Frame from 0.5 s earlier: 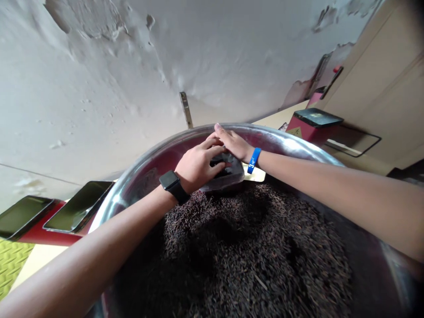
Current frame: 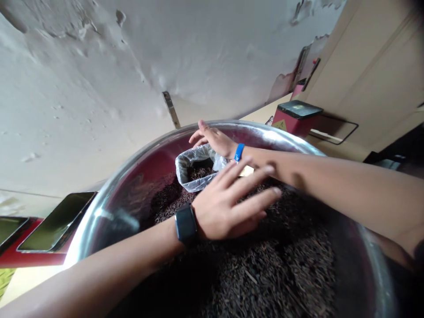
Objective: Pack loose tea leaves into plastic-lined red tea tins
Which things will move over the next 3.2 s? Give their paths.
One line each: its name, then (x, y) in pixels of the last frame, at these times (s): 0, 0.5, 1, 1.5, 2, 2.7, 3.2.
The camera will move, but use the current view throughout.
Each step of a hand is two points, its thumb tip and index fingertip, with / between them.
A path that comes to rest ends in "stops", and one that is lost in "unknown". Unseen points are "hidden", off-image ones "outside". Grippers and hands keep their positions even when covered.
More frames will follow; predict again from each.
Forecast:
handful of dark tea leaves: hidden hidden hidden (275, 290) (270, 267) (204, 167) (206, 168)
left hand: (257, 213)/(275, 193) (279, 302)/(284, 239) outside/(298, 269) outside/(304, 290) (277, 299)/(298, 269) (206, 173)/(216, 158) (206, 173)/(218, 159)

